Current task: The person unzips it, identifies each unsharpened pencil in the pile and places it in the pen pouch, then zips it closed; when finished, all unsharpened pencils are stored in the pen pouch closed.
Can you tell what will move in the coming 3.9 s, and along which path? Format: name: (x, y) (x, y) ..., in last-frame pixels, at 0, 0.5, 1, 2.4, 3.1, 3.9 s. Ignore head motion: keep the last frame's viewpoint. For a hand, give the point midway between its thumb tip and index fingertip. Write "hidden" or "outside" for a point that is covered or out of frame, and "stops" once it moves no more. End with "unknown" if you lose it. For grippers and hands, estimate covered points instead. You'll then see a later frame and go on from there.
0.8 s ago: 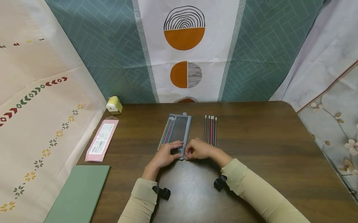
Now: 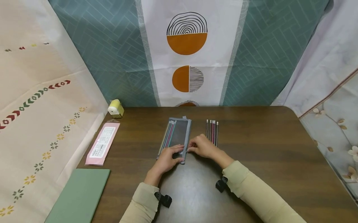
left hand: (183, 155) (182, 156) (182, 157) (151, 148) (149, 143) (151, 138)
right hand: (186, 151) (192, 127) (196, 123) (190, 132) (190, 133) (194, 138)

